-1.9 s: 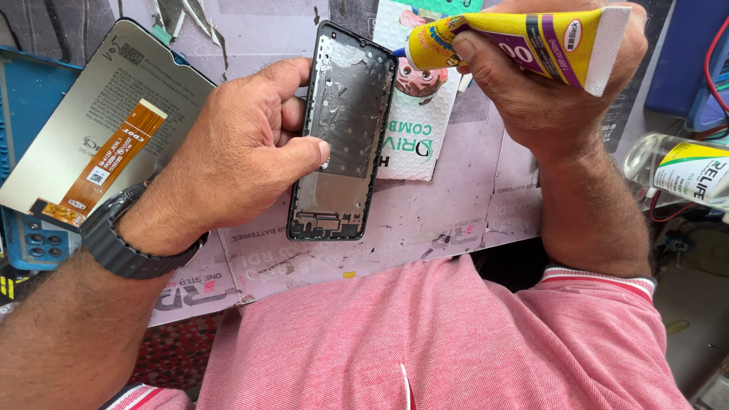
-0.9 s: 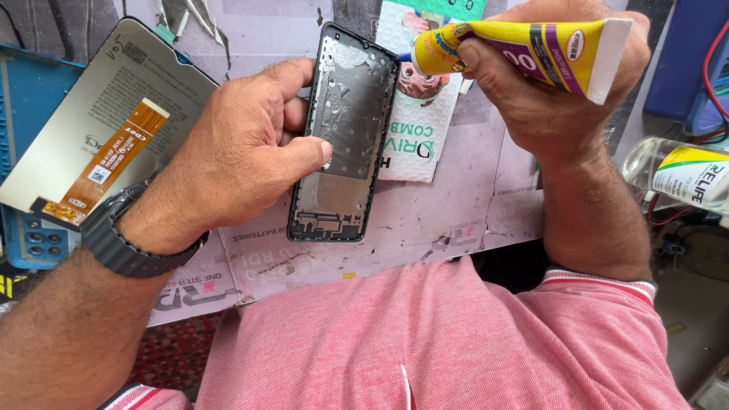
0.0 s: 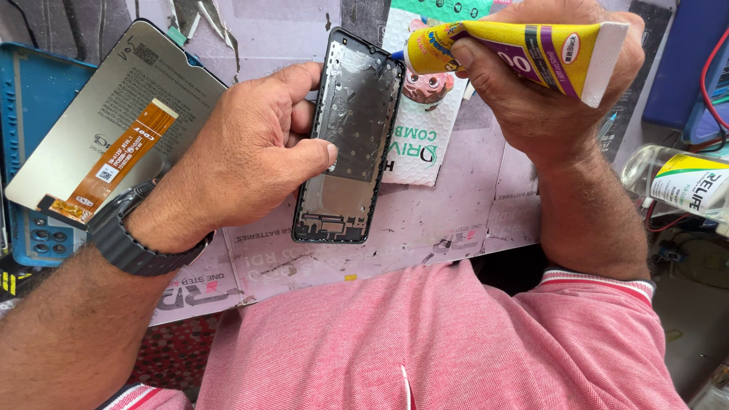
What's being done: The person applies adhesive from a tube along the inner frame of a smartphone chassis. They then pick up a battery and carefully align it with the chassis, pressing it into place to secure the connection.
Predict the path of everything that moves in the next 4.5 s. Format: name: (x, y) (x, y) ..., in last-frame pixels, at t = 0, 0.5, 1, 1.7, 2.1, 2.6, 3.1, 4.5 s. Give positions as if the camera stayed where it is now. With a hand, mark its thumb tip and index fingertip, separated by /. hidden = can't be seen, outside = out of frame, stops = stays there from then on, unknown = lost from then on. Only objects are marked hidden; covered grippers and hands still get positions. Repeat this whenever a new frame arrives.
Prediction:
yellow and purple adhesive tube: (513, 52) (507, 48) (506, 49) (509, 59) (504, 50) (508, 57) (505, 55) (499, 46)
left hand: (328, 149)/(341, 111) (329, 151)/(348, 102) (331, 149)/(354, 100) (327, 148)/(344, 104) (329, 152)/(346, 106) (323, 151)/(343, 99) stops
right hand: (465, 59)/(501, 39) (458, 56)/(495, 34) (463, 60)/(493, 30) (463, 61)/(495, 32) (458, 56)/(494, 31) (465, 58)/(495, 38) (453, 53)/(489, 31) (453, 54)/(485, 30)

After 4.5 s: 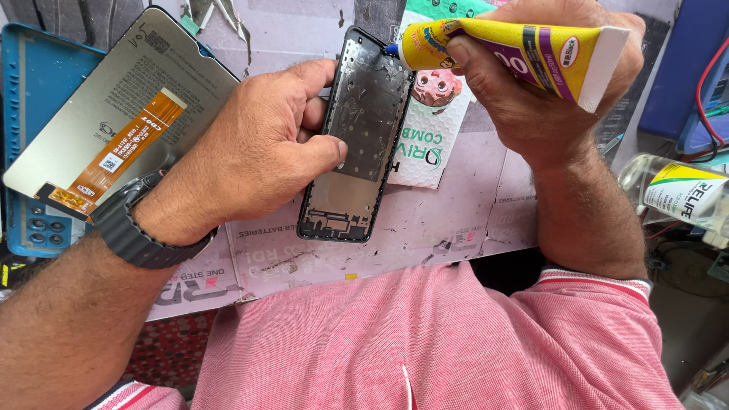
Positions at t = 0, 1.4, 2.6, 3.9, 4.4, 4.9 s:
yellow and purple adhesive tube: (510, 52) (489, 45) (495, 47) (495, 44) (500, 41) (497, 38)
left hand: (334, 148)/(354, 99) (334, 150)/(359, 92) (332, 150)/(356, 95) (336, 147)/(363, 86) (335, 149)/(362, 99) (335, 140)/(356, 102)
right hand: (464, 58)/(498, 36) (440, 43)/(472, 15) (449, 47)/(483, 23) (447, 39)/(478, 17) stops

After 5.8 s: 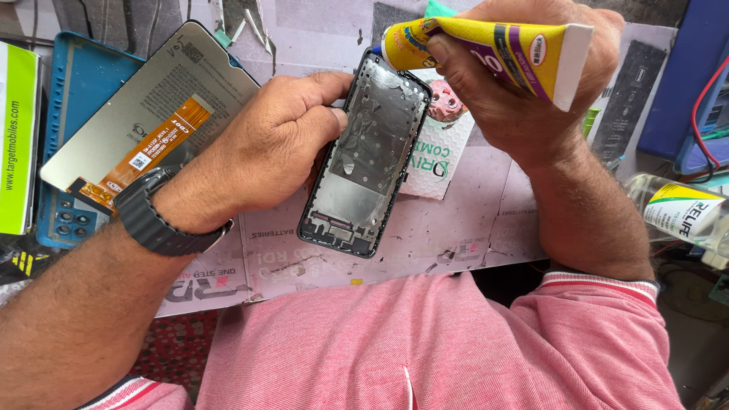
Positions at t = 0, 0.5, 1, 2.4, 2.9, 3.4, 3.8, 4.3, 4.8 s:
yellow and purple adhesive tube: (485, 51) (503, 43) (497, 48) (501, 56) (504, 54) (510, 29) (514, 20) (508, 48) (496, 73)
left hand: (338, 121)/(372, 120) (342, 117)/(385, 107) (344, 115)/(389, 102) (341, 114)/(385, 104) (340, 115)/(385, 100) (339, 116)/(386, 99) (340, 115)/(387, 102) (342, 110)/(389, 98) (338, 107)/(386, 104)
right hand: (442, 52)/(476, 32) (453, 53)/(483, 25) (450, 57)/(501, 21) (449, 57)/(489, 36) (452, 57)/(492, 31) (463, 38)/(501, 9) (466, 28)/outside (454, 47)/(493, 23) (444, 73)/(484, 53)

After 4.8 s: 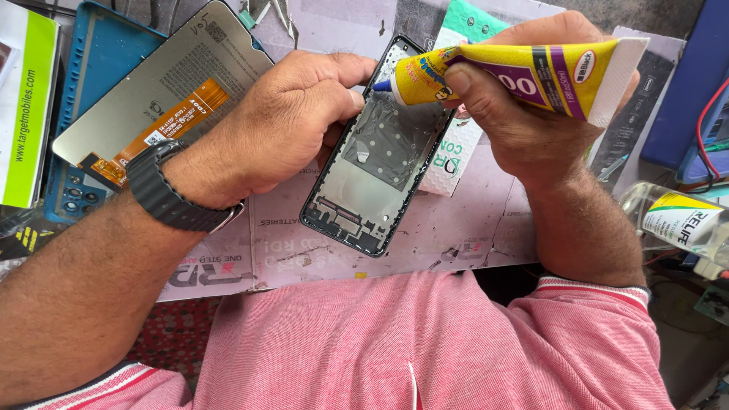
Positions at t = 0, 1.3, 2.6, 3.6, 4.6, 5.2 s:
black smartphone chassis: (382, 147) (385, 133) (380, 133) stops
yellow and purple adhesive tube: (515, 75) (538, 44) (525, 49) (509, 88) (514, 80) (522, 64)
left hand: (360, 102)/(406, 102) (357, 85)/(406, 81) (353, 87)/(409, 79) (347, 75)/(400, 65) stops
right hand: (464, 73)/(504, 55) (487, 54)/(519, 32) (470, 52)/(514, 30) (451, 90)/(486, 66) (453, 83)/(491, 61) (464, 67)/(509, 45)

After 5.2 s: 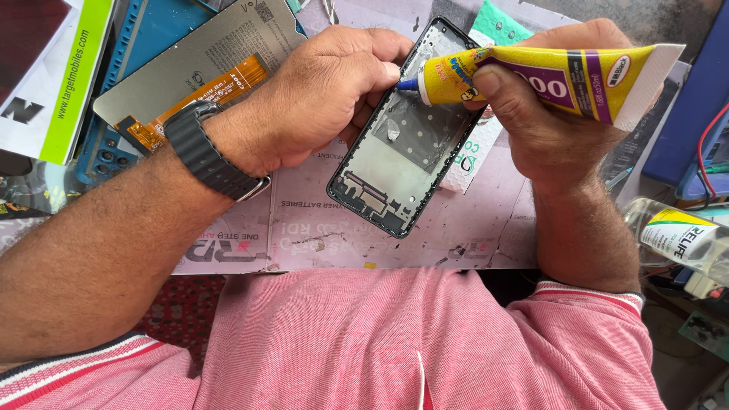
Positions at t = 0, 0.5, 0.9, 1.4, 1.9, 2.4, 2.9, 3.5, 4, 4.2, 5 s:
yellow and purple adhesive tube: (546, 80) (556, 68) (550, 77) (552, 78) (534, 116) (487, 192) (492, 168) (495, 167) (498, 163) (500, 158) (506, 143)
left hand: (391, 77)/(436, 71) (394, 75)/(435, 79) (393, 74)/(434, 79) (392, 75)/(436, 72) (388, 77)/(431, 78) (398, 84)/(412, 92) (393, 89)/(408, 101) (398, 89)/(420, 99) (401, 88)/(423, 96) (399, 90)/(424, 96) (389, 87)/(429, 93)
right hand: (491, 79)/(536, 62) (498, 64)/(543, 52) (493, 75)/(534, 59) (492, 76)/(537, 60) (475, 111)/(515, 95) (416, 177)/(449, 153) (432, 159)/(463, 137) (433, 159)/(464, 135) (438, 158)/(468, 134) (443, 155)/(470, 133) (445, 141)/(476, 124)

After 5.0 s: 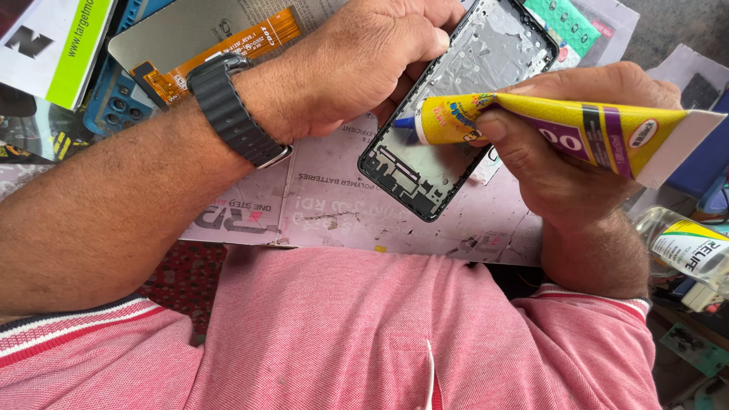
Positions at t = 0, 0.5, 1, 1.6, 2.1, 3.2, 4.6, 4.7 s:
yellow and purple adhesive tube: (560, 129) (562, 119) (578, 110) (571, 109) (574, 104) (581, 90) (595, 83) (599, 82)
left hand: (439, 54)/(480, 65) (443, 49)/(483, 61) (441, 46)/(486, 56) stops
right hand: (492, 120)/(529, 105) (500, 114)/(538, 97) (509, 97)/(553, 89) (504, 106)/(549, 89) (513, 100)/(554, 86) (513, 85)/(556, 72) (529, 84)/(571, 66) (532, 81)/(579, 64)

